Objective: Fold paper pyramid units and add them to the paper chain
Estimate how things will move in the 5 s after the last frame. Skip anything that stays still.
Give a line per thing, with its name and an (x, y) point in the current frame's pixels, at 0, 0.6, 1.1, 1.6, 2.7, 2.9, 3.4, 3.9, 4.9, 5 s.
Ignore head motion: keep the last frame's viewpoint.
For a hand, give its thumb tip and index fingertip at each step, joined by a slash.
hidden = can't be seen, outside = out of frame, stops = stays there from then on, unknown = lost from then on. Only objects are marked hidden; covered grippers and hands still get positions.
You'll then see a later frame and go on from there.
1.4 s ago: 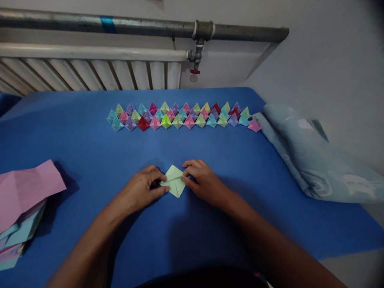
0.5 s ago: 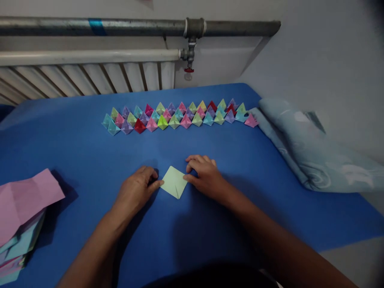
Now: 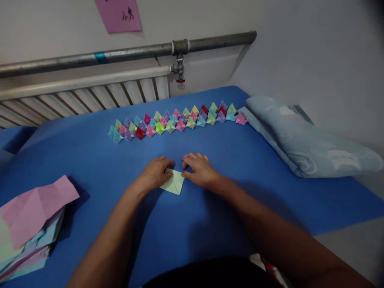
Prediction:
left hand: (169, 172)/(175, 166) (169, 188)/(172, 181) (170, 188)/(171, 184) (169, 183)/(170, 186) (165, 188)/(164, 185) (164, 185)/(164, 185) (163, 182)/(162, 184) (163, 182)/(159, 184) (163, 182)/(162, 180) (163, 182)/(164, 178)
right hand: (184, 171)/(183, 170) (183, 172)/(183, 171) (183, 172)/(183, 171) (176, 183)/(173, 182) (173, 181)/(172, 184) (173, 182)/(173, 184) (172, 179)/(173, 181) (172, 178)/(173, 180) (167, 177)/(168, 179) (167, 177)/(166, 177)

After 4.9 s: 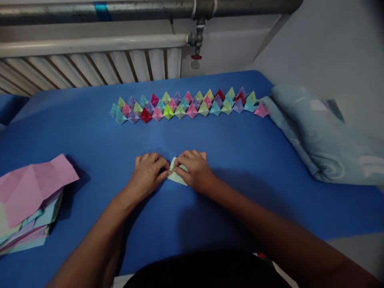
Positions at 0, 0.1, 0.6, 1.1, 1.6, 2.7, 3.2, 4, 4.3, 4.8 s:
pale green folded origami paper: (175, 172) (175, 173) (177, 173) (179, 171) (186, 149) (186, 158) (185, 157) (186, 166) (185, 163) (185, 162)
left hand: (169, 171)/(168, 169) (169, 171)/(170, 168) (162, 182)/(172, 174) (173, 163)/(179, 158) (181, 154)/(173, 154) (182, 155)/(178, 160) (175, 158)/(180, 158) (179, 173)/(182, 170) (180, 170)/(182, 169) (179, 165)/(176, 169)
right hand: (174, 167)/(174, 168) (174, 167)/(173, 166) (178, 164)/(172, 161) (189, 157)/(179, 155) (202, 139)/(195, 140) (186, 157)/(184, 161) (186, 155)/(182, 155) (196, 168)/(191, 166) (196, 164)/(193, 166) (194, 161)/(197, 165)

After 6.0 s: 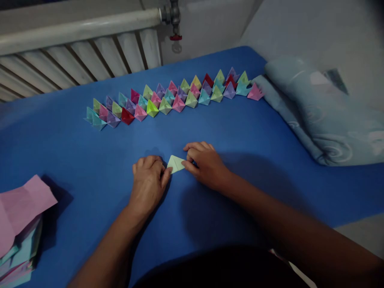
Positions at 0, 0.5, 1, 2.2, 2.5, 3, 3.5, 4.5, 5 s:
pale green folded origami paper: (175, 164) (177, 162) (174, 162) (171, 167) (172, 167) (175, 166) (182, 165) (169, 155) (163, 154)
left hand: (170, 167)/(165, 171) (175, 169)/(180, 166) (172, 178)/(180, 167) (165, 192)/(172, 174) (167, 189)/(176, 172) (169, 184)/(177, 172) (177, 171)/(177, 170) (164, 158)/(167, 157) (162, 159)/(165, 153)
right hand: (184, 161)/(189, 166) (183, 160)/(188, 165) (185, 165)/(177, 160) (186, 174)/(169, 169) (192, 168)/(169, 162) (191, 181)/(183, 168) (185, 140)/(179, 139) (185, 137)/(182, 136) (169, 159)/(167, 155)

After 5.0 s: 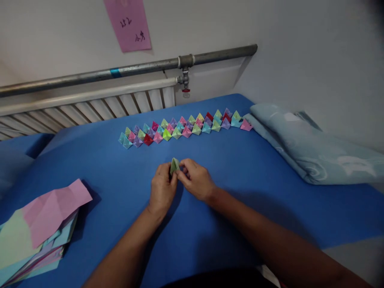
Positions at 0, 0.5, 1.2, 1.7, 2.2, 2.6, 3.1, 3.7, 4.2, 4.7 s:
pale green folded origami paper: (175, 166) (175, 169) (177, 170) (178, 169) (174, 172) (179, 178) (179, 176) (182, 181) (181, 178) (184, 174)
left hand: (174, 170)/(176, 166) (175, 170)/(174, 164) (174, 171)/(172, 167) (175, 170)/(175, 167) (174, 169)/(167, 163) (181, 174)/(174, 165) (185, 177)/(183, 177) (186, 182)/(184, 185) stops
right hand: (179, 171)/(178, 167) (181, 170)/(177, 171) (184, 170)/(176, 166) (188, 167)/(177, 165) (183, 173)/(180, 164) (179, 171)/(180, 173) (180, 169)/(182, 173) (182, 167)/(185, 177) (181, 168)/(182, 174) (184, 163)/(186, 170)

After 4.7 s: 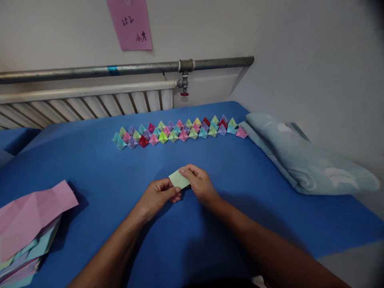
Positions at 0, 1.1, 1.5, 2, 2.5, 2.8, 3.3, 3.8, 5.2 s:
pale green folded origami paper: (179, 179) (179, 191) (179, 212) (172, 229) (173, 226) stops
left hand: (185, 188)/(180, 191) (179, 185)/(176, 191) (180, 207)/(173, 214) (160, 229)/(171, 226) (165, 236)/(173, 227) (166, 237)/(171, 227) (166, 236)/(170, 226) (166, 232)/(171, 227) (165, 218)/(164, 222)
right hand: (180, 168)/(182, 175) (176, 175)/(180, 183) (176, 197)/(176, 202) (169, 212)/(170, 219) (186, 228)/(177, 227) (181, 236)/(173, 228) (180, 231)/(176, 227) (182, 227)/(178, 226) (180, 215)/(181, 221)

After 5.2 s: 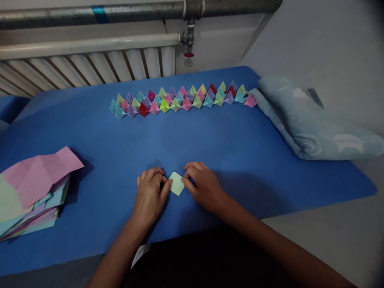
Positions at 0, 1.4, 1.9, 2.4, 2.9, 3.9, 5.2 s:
pale green folded origami paper: (176, 184) (177, 184) (179, 179) (184, 176) (182, 177) (180, 183) (182, 185)
left hand: (169, 179)/(168, 183) (173, 175)/(178, 174) (173, 179)/(170, 178) (185, 185)/(179, 179) (177, 177)/(181, 178) (174, 192)/(181, 188) (174, 193)/(184, 188)
right hand: (184, 177)/(184, 181) (192, 177)/(191, 170) (195, 175)/(194, 171) (185, 183)/(183, 183) (187, 179)/(182, 178) (189, 186)/(183, 184) (193, 187)/(182, 181)

